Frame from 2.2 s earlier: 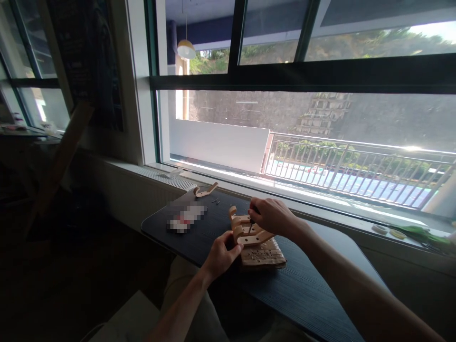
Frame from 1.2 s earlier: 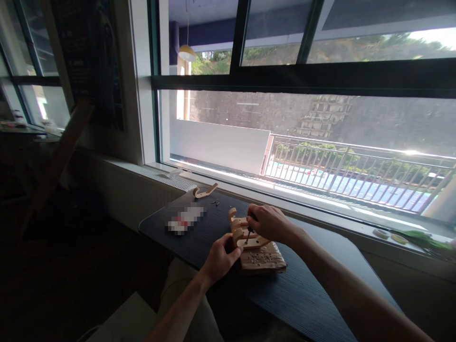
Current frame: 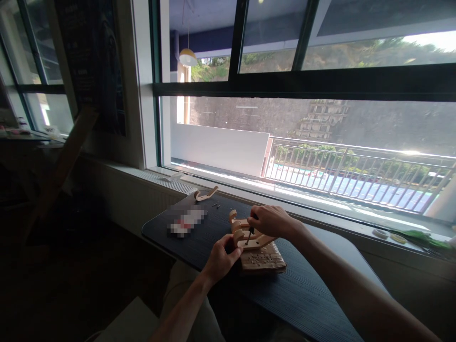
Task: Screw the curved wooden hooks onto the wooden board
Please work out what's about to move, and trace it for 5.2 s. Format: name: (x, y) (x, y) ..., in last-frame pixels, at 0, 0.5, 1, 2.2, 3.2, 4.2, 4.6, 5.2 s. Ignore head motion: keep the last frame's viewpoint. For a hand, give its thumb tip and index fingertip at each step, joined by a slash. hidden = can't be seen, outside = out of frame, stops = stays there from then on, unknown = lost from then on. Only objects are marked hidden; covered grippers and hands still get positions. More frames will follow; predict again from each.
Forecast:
left hand: (242, 248)/(241, 243) (242, 248)/(242, 243) (241, 248)/(241, 242) (241, 248)/(242, 242) (242, 248)/(242, 243) (242, 248)/(242, 246) (242, 249)/(243, 244) (197, 227)/(190, 206)

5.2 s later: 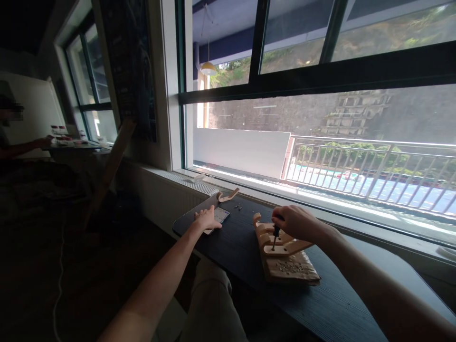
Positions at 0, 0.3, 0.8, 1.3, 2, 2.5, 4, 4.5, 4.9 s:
smartphone with timer display: (216, 218) (214, 216) (202, 216) (203, 224) (202, 224) (216, 211) (215, 225) stops
left hand: (222, 227)/(214, 207) (220, 223)/(209, 206) (215, 232)/(192, 202) (219, 240)/(193, 212) (218, 241)/(191, 211) (219, 225)/(210, 201) (271, 252)/(270, 241) stops

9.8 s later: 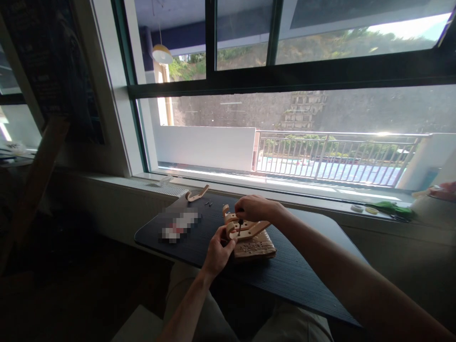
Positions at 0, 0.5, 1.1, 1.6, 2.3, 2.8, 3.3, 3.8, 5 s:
right hand: (240, 215)/(237, 216) (237, 214)/(240, 213) (234, 214)/(237, 214) (234, 215)/(235, 215) (236, 213)/(237, 216) (237, 213)/(239, 210) (233, 210)/(235, 213) (236, 210)/(235, 212) (231, 206)/(236, 210)

